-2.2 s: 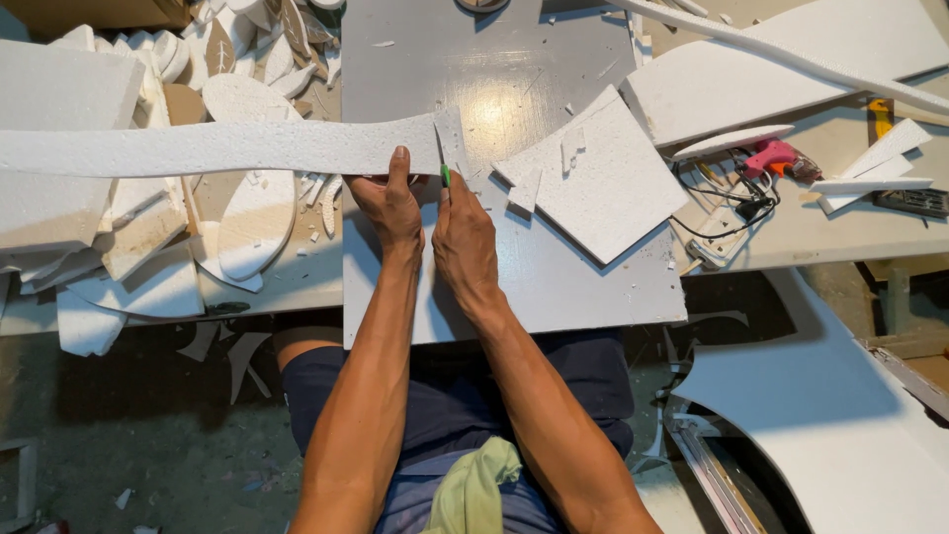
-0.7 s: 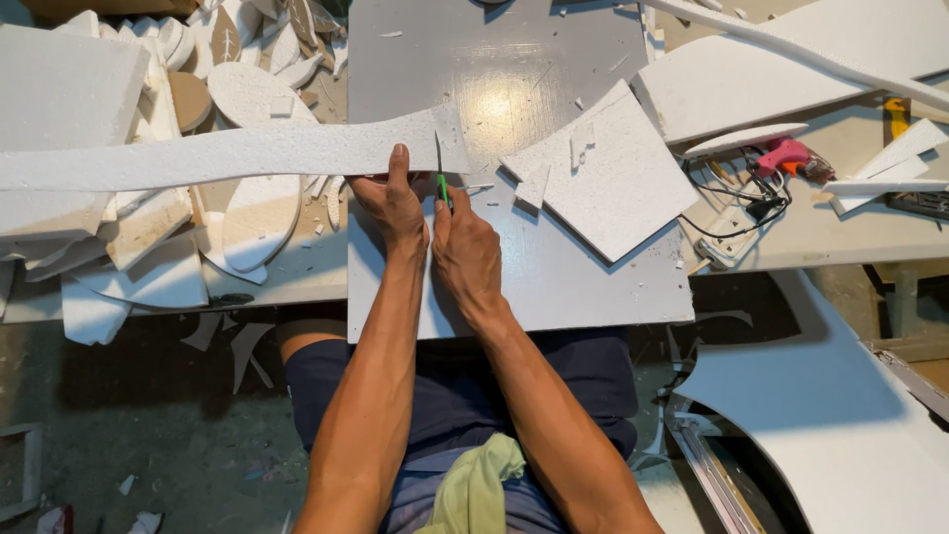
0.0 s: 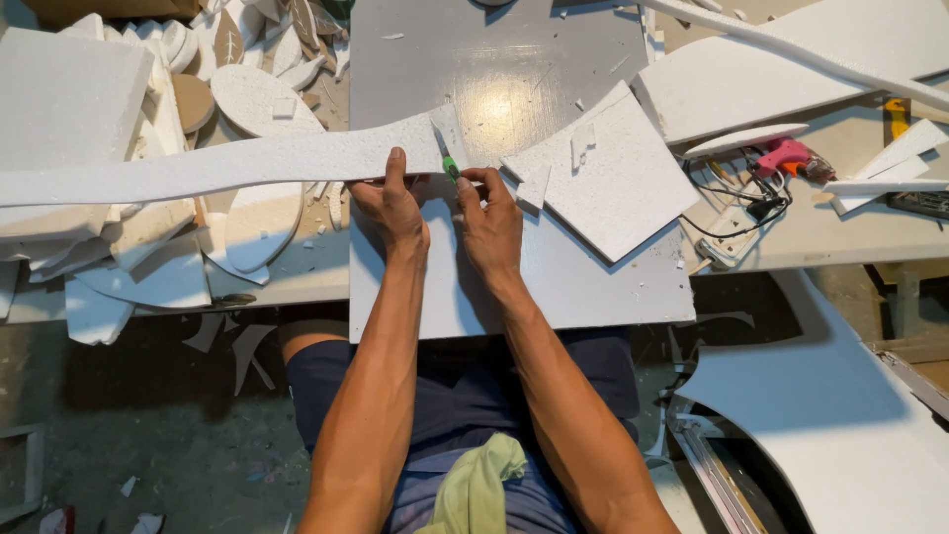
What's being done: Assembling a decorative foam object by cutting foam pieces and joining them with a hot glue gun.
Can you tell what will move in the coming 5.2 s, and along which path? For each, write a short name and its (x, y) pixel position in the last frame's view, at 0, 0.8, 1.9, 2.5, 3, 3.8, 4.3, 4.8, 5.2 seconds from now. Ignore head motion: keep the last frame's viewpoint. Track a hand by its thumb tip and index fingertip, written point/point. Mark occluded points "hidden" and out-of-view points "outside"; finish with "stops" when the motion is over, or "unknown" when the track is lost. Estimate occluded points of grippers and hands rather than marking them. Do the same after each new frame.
long wavy white foam stem: (230, 163) (236, 160) (239, 109) (241, 114) (243, 119) (244, 119) (240, 129) stops
green-handled knife: (448, 162) (451, 172) (466, 171) (463, 175) (462, 167) (455, 181) (471, 196) (453, 180) (444, 204)
left hand: (395, 161)/(364, 165) (399, 161)/(364, 165) (393, 171)/(366, 154) (395, 177)/(365, 163) (393, 173)/(363, 162) (397, 174)/(358, 164) (392, 159)/(352, 150) stops
right hand: (461, 179)/(458, 176) (462, 191)/(458, 187) (474, 197)/(468, 189) (470, 199)/(464, 191) (472, 186)/(464, 179) (465, 205)/(457, 198) (477, 222)/(473, 212) (462, 202)/(455, 196) (447, 226)/(442, 220)

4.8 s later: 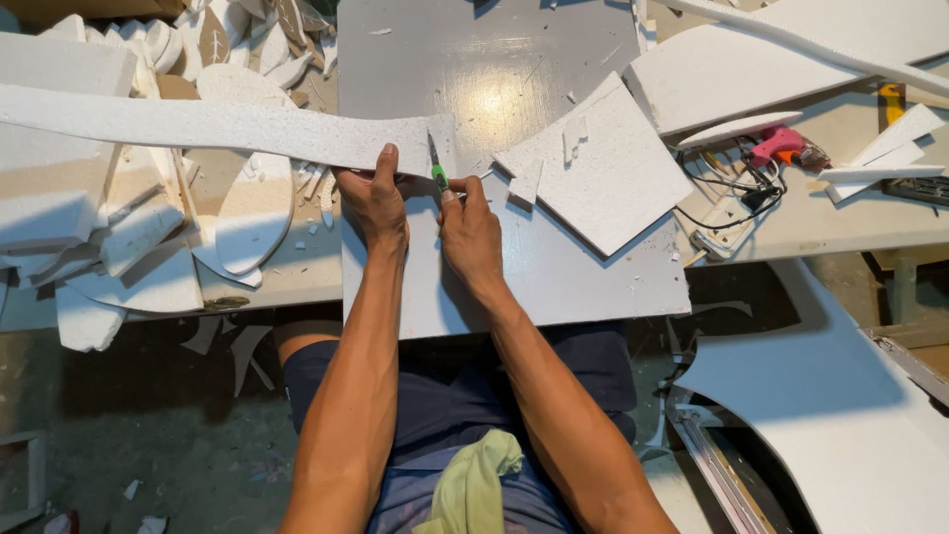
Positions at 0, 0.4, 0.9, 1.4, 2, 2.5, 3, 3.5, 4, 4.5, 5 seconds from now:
long wavy white foam stem: (225, 126) (226, 129) (204, 52) outside (348, 7) (384, 21) outside outside outside outside outside
green-handled knife: (437, 172) (429, 197) (426, 171) (502, 143) (473, 103) (478, 116) (520, 100) (492, 63) stops
flowerpot-shaped white foam piece: (602, 168) (602, 168) (602, 168) (602, 168) (602, 168) (602, 168) (602, 168) (602, 168) (602, 168) (621, 156) (490, 183)
small wedge-shaped foam scrap: (525, 182) (525, 182) (525, 182) (525, 182) (525, 182) (525, 182) (525, 182) (525, 182) (525, 182) (464, 136) (394, 83)
cluster of tiny foam offcuts: (572, 141) (572, 141) (572, 141) (572, 141) (572, 141) (572, 141) (572, 141) (572, 141) (551, 152) (529, 164) (506, 175)
left hand: (382, 153)/(342, 144) (379, 150)/(338, 144) (379, 98)/(321, 80) (380, 70)/(332, 46) (403, 90)/(384, 66) (423, 106)/(404, 75) (407, 131)/(379, 81) (445, 142)/(394, 88) (443, 204)/(454, 196) (547, 187)/(495, 127) (416, 97)/(402, 67)
right hand: (451, 195)/(444, 189) (436, 219)/(432, 214) (414, 191)/(421, 187) (485, 145)/(479, 137) (425, 145)/(457, 109) (438, 151)/(455, 130) (496, 115)/(503, 110) (434, 145)/(459, 89) (480, 56)/(490, 37) (532, 85)/(536, 56) (533, 57)/(534, 25)

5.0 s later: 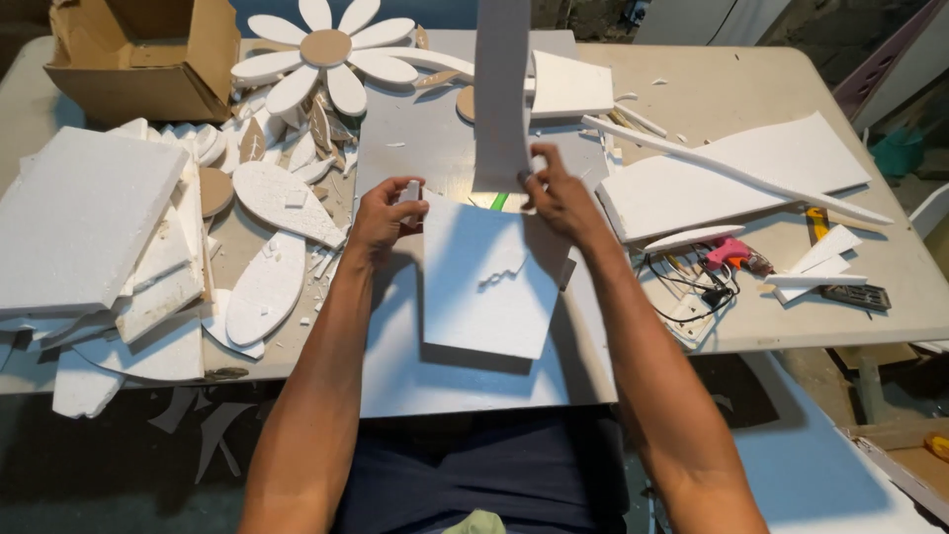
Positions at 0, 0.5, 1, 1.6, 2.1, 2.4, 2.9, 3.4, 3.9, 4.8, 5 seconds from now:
long wavy white foam stem: (501, 86) (483, 101) (562, 113) (423, 133) (423, 133) (423, 133) (434, 136) (404, 142) (399, 135) (384, 138) (387, 139)
flowerpot-shaped white foam piece: (489, 279) (454, 301) (392, 321) (442, 322) (487, 330) (488, 305) (485, 321) (456, 329) (459, 303) (455, 315) (459, 312)
small wedge-shaped foam scrap: (411, 193) (361, 236) stops
cluster of tiny foam offcuts: (501, 271) (491, 300) (453, 315) (540, 292) (607, 274) stops
left hand: (428, 205)/(418, 180) (435, 246)/(416, 234) (344, 264)/(337, 258) (409, 272)/(401, 276) (450, 287)/(437, 290) (441, 277)/(395, 269) (474, 230)/(442, 224) (416, 205)/(438, 213) (423, 239)/(436, 235) (421, 241)/(421, 252) (425, 245)/(426, 252)
right hand: (526, 182)/(527, 158) (491, 206)/(497, 194) (591, 219)/(596, 207) (454, 313)/(507, 251) (535, 254)/(546, 252) (527, 252)/(547, 230) (510, 272)/(531, 248) (507, 274)/(519, 239) (505, 246)/(520, 204) (498, 260)/(511, 213) (507, 259)/(521, 214)

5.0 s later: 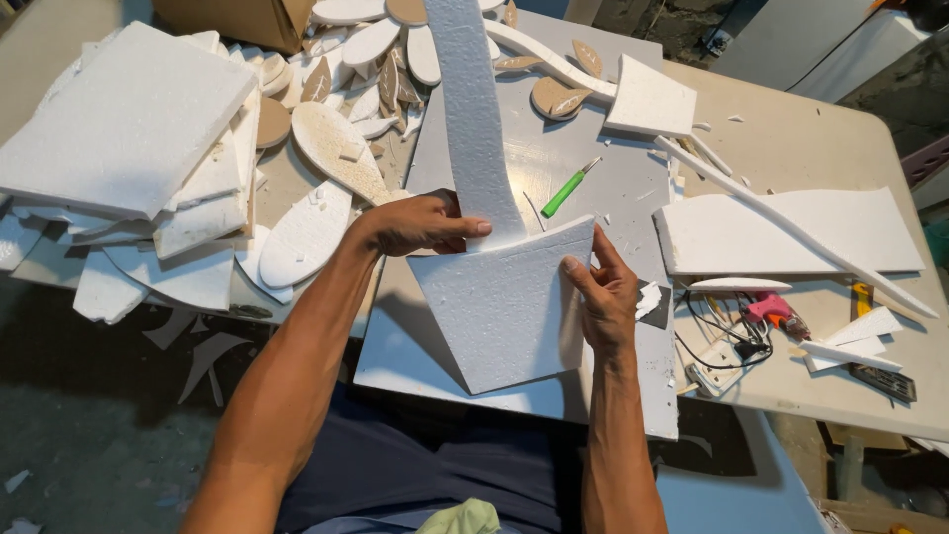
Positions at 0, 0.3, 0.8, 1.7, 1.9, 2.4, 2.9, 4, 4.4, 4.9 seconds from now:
long wavy white foam stem: (473, 113) (474, 113) (476, 109) (475, 104) (479, 91) (477, 101) (454, 94) (336, 101) (367, 158) (349, 116)
flowerpot-shaped white foam piece: (507, 307) (507, 304) (506, 305) (502, 314) (496, 313) (487, 318) (528, 318) (537, 320) stops
pink hot glue gun: (776, 310) (776, 310) (776, 310) (776, 310) (776, 310) (776, 310) (776, 310) (861, 350) (931, 288) (632, 239)
narrow tapered foam sliver: (740, 283) (740, 283) (740, 283) (740, 283) (740, 283) (740, 283) (740, 283) (804, 307) (661, 272) (661, 272)
left hand: (482, 230)/(475, 235) (483, 229)/(471, 241) (474, 259)/(486, 231) (462, 263)/(483, 234) (463, 259)/(483, 231) (474, 276)/(496, 242) (489, 252)/(485, 253) (465, 236)/(464, 228) (473, 236)/(466, 218) (472, 240)/(465, 237)
right hand: (563, 264)/(587, 221) (568, 258)/(590, 215) (561, 260)/(588, 220) (543, 271)/(551, 261) (538, 274)/(547, 266) (524, 273)/(537, 262) (564, 276)/(569, 254) (840, 350)/(860, 358) (894, 308)/(899, 306) (627, 242)/(618, 242)

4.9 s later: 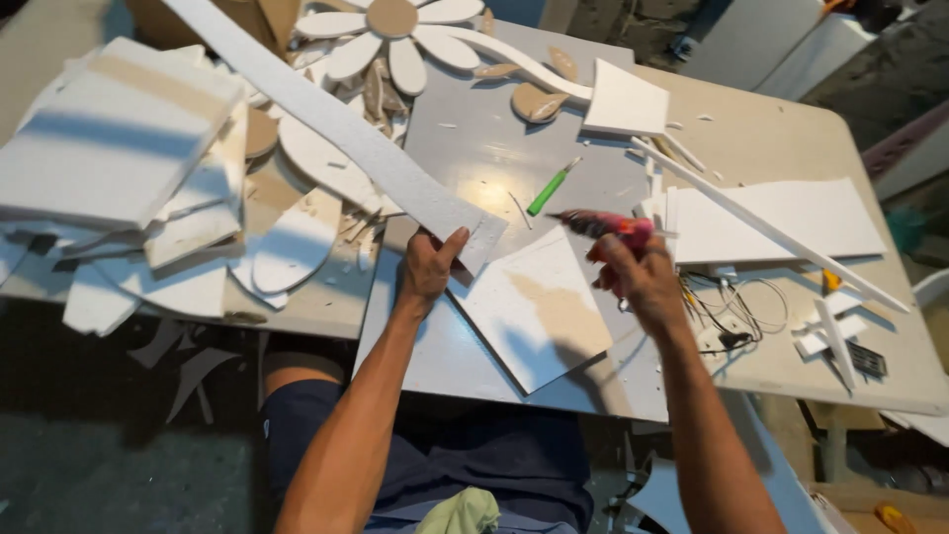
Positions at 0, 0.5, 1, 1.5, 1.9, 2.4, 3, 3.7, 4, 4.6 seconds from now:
pink hot glue gun: (612, 228) (535, 240) (535, 239) (542, 237) (541, 237) (530, 251) (552, 243) (527, 255) (524, 264) (546, 250)
left hand: (461, 241)/(454, 239) (452, 244)/(450, 246) (452, 246)/(447, 248) (448, 246)/(443, 243) (451, 244)/(448, 247) (453, 243)/(448, 246) (446, 245)/(443, 244) stops
right hand: (608, 234)/(601, 235) (535, 242)/(537, 249) (533, 235)/(535, 243) (539, 234)/(542, 241) (536, 236)/(541, 250) (526, 249)/(532, 257) (543, 240)/(549, 248) (519, 254)/(525, 260) (516, 264)/(523, 270) (537, 250)/(542, 257)

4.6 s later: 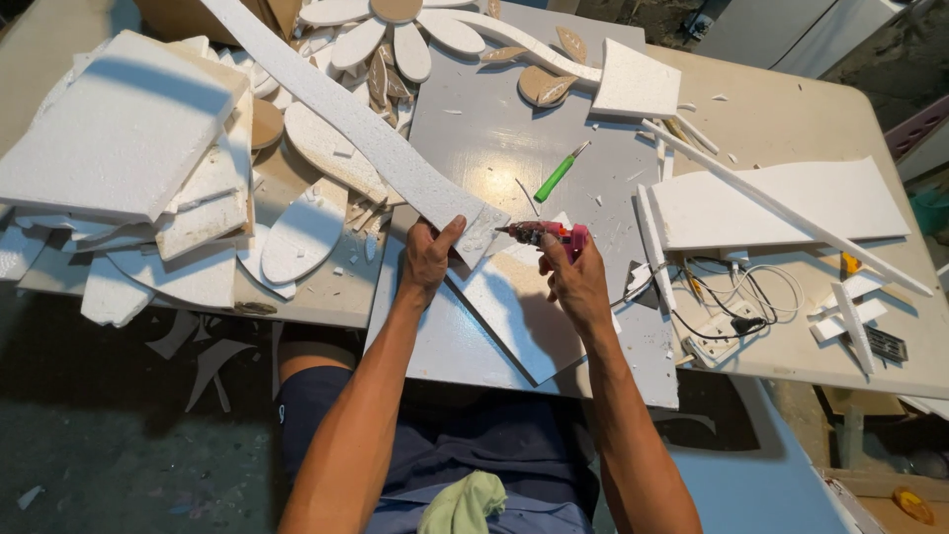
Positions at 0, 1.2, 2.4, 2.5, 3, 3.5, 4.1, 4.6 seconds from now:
long wavy white foam stem: (346, 113) (403, 123) (404, 78) (405, 84) (400, 101) (391, 99) (386, 106) (377, 118)
flowerpot-shaped white foam piece: (526, 309) (526, 309) (537, 308) (544, 304) (530, 272) (531, 260) (529, 251) (533, 250)
pink hot glue gun: (553, 234) (634, 243) (617, 246) stops
left hand: (447, 232)/(445, 224) (475, 235)/(464, 216) (487, 210)/(479, 192) (484, 212)/(478, 195) (467, 221)/(466, 220) (470, 221)/(467, 234) stops
right hand: (545, 236)/(550, 242) (612, 259)/(627, 243) (593, 288)/(606, 272) (602, 280)/(613, 262) (575, 237)/(585, 221) (571, 225)/(582, 208) (571, 213)/(583, 195) (576, 212)/(588, 191)

